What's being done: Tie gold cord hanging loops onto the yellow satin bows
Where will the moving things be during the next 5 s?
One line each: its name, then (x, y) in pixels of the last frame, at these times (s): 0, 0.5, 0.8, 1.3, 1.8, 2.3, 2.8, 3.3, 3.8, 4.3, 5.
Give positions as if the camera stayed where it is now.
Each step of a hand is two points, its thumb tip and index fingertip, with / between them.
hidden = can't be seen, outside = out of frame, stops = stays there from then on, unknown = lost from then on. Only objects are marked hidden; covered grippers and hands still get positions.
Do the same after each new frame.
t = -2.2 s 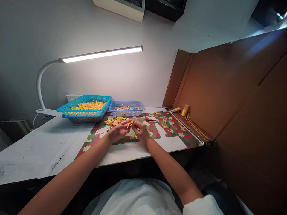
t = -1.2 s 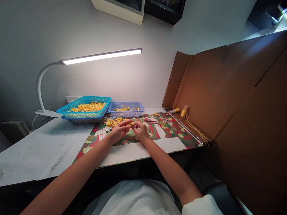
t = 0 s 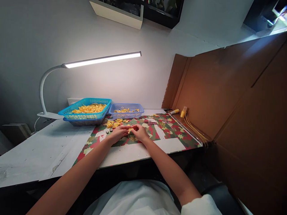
thin gold cord: hidden hidden hidden (134, 126) (146, 125) hidden hidden hidden hidden hidden hidden
small metal bell: (111, 130) (111, 130) (111, 130) (111, 130) (111, 130) (114, 127) (118, 123) (124, 125) (126, 126) (126, 126) hidden
left hand: (130, 126)/(131, 127) (130, 129)/(131, 130) (131, 131)/(131, 132) (131, 131)/(131, 131) (132, 131)/(132, 131) (116, 127)/(114, 125) (119, 121)/(120, 122) (124, 123)/(126, 123) (126, 124)/(128, 124) (127, 125)/(128, 125) (127, 128)/(126, 127)
right hand: (132, 130)/(131, 129) (131, 131)/(129, 132) (129, 131)/(128, 132) (135, 120)/(135, 122) (165, 113)/(164, 115) (152, 116)/(153, 117) (130, 125)/(132, 125) (126, 126)/(130, 126) (127, 126)/(131, 126) (126, 126)/(129, 127) (133, 122)/(133, 124)

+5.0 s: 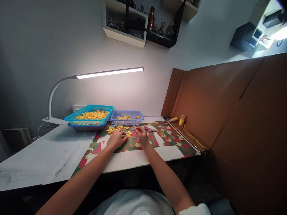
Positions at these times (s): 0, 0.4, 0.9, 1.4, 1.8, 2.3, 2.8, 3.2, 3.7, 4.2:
right hand: (135, 129)/(134, 130) (141, 122)/(140, 124) (131, 134)/(133, 137) (132, 134)/(134, 137) (132, 135)/(134, 139) (132, 135)/(134, 138) (132, 135)/(134, 139) (131, 135)/(134, 138) (130, 133)/(134, 133) (133, 128)/(133, 130)

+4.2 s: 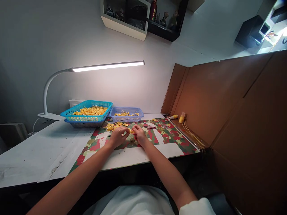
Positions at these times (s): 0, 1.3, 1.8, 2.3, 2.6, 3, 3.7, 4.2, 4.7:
yellow satin bow: (131, 131) (129, 131) (130, 133) (128, 136) (128, 138) (129, 137) (128, 136) (122, 134) (118, 134)
thin gold cord: hidden (142, 129) (142, 130) (141, 132) (135, 130) (136, 132) (137, 132) (135, 131) (134, 130)
left hand: (131, 132)/(128, 134) (129, 130)/(130, 129) (131, 133)/(132, 130) (131, 133)/(132, 132) (131, 136)/(132, 133) (131, 136)/(132, 132) (131, 133)/(131, 132) (124, 127)/(124, 131) (121, 125)/(121, 130)
right hand: (133, 125)/(132, 127) (157, 119)/(155, 118) unknown

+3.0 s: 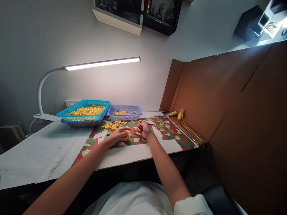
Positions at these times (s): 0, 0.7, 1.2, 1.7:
yellow satin bow: (127, 136) (127, 134) (120, 133) (116, 132)
left hand: (129, 134)/(131, 130) (129, 131)/(130, 130) (122, 125)/(122, 130) (118, 124)/(119, 129)
right hand: (137, 121)/(140, 123) (144, 118)/(143, 119) (147, 119)/(146, 120) (148, 119)/(146, 119)

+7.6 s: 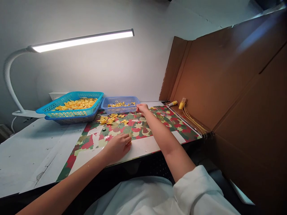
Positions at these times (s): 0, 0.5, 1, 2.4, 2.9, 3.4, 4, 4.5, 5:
thin gold cord: (133, 122) (133, 123) (135, 124) (132, 134) (132, 134) (132, 134) hidden hidden hidden
left hand: (130, 143)/(129, 148) (129, 142)/(130, 145) (132, 140)/(133, 139) (113, 127)/(115, 127) (111, 126)/(112, 124) (117, 117)/(120, 122) (126, 117)/(126, 121) (126, 117)/(125, 118) (126, 120)/(122, 117)
right hand: (135, 103)/(135, 105) (136, 103)/(137, 105) (135, 105)/(136, 107) (117, 119)/(119, 117) (123, 113)/(124, 110) (131, 116)/(126, 118) (125, 115)/(126, 116) (124, 117)/(125, 118) (125, 115)/(128, 117)

